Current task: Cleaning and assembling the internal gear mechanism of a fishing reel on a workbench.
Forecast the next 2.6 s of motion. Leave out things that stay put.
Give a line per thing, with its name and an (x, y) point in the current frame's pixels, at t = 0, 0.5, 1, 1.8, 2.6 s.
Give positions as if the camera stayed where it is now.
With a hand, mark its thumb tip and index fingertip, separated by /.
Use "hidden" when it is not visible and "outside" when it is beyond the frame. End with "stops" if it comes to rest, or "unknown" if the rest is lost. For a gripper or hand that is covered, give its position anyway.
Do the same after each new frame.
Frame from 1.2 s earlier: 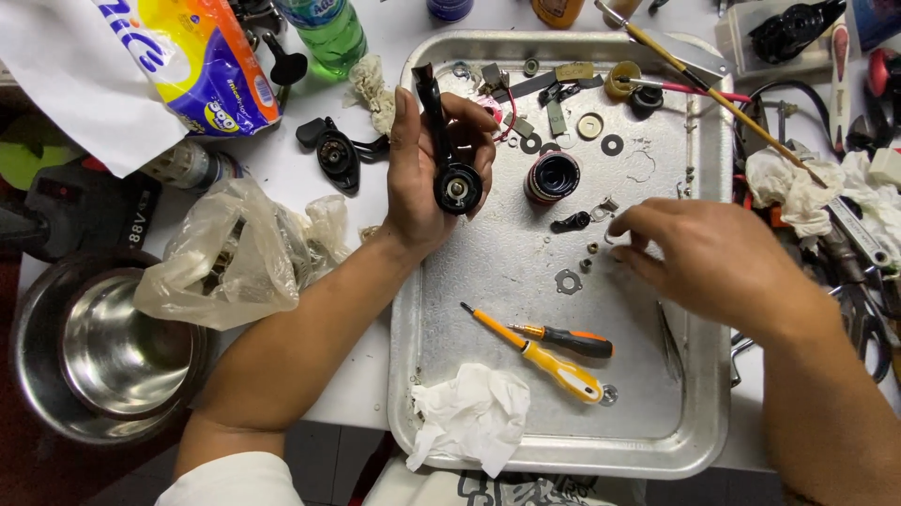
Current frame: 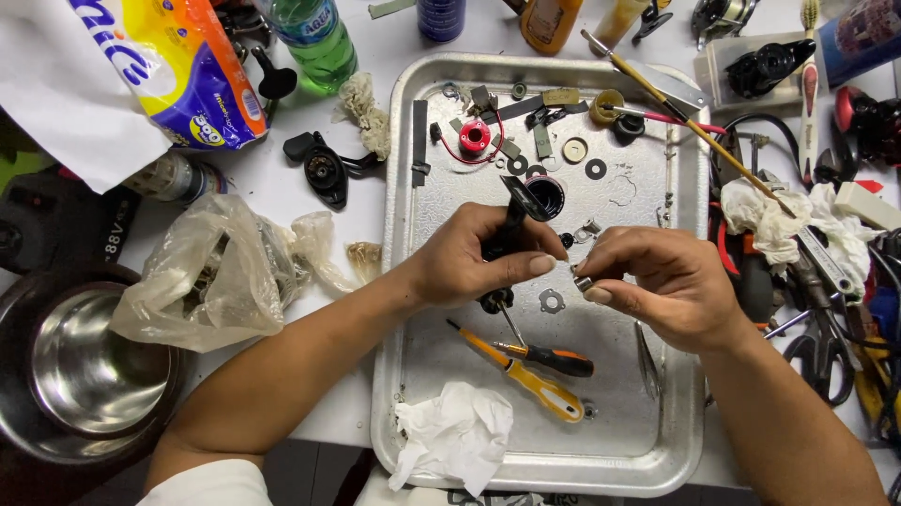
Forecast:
black fishing reel body with shaft: (504, 260) (501, 250) (501, 238) (503, 232) (498, 221)
small metal bushing sleeve: (583, 282) (580, 278) (573, 294) (528, 264) (531, 252)
left hand: (551, 265)/(559, 261) (547, 249)/(552, 249) (525, 201)/(543, 229) (518, 200)/(544, 210) (523, 224)/(541, 193)
right hand: (594, 294)/(583, 273) (590, 289)/(581, 269) (569, 307)/(583, 284) (534, 270)/(535, 258) (535, 262)/(550, 246)

